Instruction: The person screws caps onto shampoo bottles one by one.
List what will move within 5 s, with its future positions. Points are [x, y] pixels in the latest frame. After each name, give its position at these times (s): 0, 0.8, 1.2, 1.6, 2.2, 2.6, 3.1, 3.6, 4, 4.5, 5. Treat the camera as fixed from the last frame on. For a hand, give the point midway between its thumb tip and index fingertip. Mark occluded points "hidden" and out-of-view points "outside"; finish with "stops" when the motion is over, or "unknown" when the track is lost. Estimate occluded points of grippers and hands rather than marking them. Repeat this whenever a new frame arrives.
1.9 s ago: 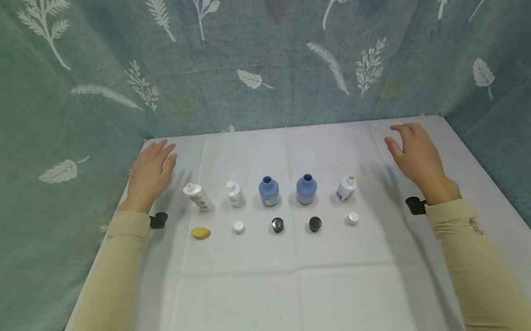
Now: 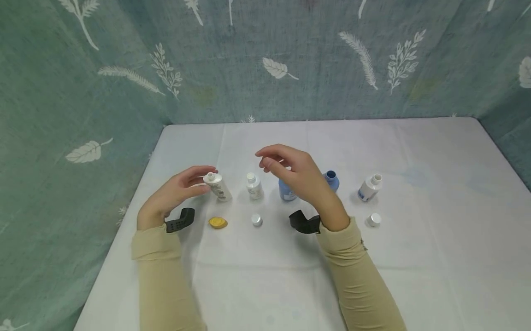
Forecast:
yellow oval cap: [217, 222] [217, 222] [215, 224] [213, 226] [216, 226] [220, 208] [222, 179] [221, 173] [221, 175] [216, 177] [216, 178]
tall white shampoo bottle: [218, 187] [221, 184] [225, 186] [226, 187] [226, 186] [223, 182] [228, 192] [227, 190] stops
left hand: [202, 179] [209, 180] [214, 181] stops
right hand: [252, 159] [210, 214] [204, 228] [202, 225] [210, 227] [212, 209] [212, 178] [211, 173] [211, 175] stops

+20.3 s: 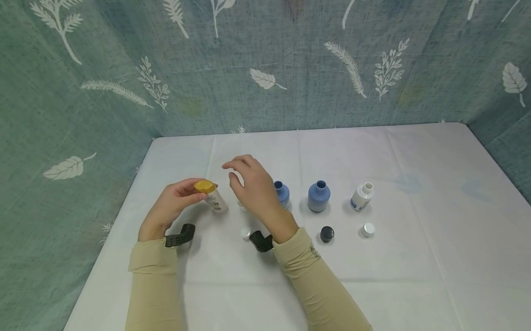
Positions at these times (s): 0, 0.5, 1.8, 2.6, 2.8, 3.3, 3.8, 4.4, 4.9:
yellow oval cap: [205, 186] [196, 181] hidden [194, 181] stops
tall white shampoo bottle: [214, 200] [206, 195] [200, 192] stops
small white round cap: [246, 234] [246, 234] [246, 234] [246, 234] [246, 234] [244, 231] [244, 231] [241, 216] [235, 201]
left hand: [199, 189] [189, 184] [200, 173] [228, 186] [231, 189] [236, 195] [238, 191] [239, 190] [234, 191]
right hand: [218, 171] [218, 171] [228, 175] [234, 210] [235, 218] [232, 233] [234, 233] [232, 216] [225, 198]

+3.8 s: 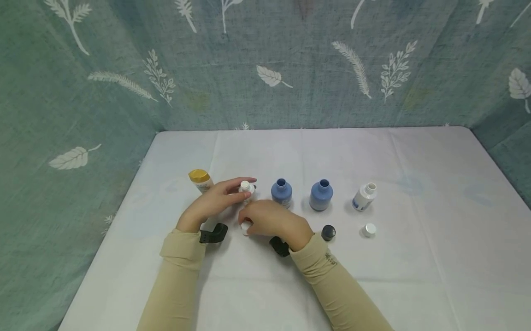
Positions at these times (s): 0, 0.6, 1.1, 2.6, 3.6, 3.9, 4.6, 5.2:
small white round cap: [246, 227] [245, 212] [240, 197] [243, 185] stops
right hand: [237, 229] [236, 212] [229, 194] [234, 180] stops

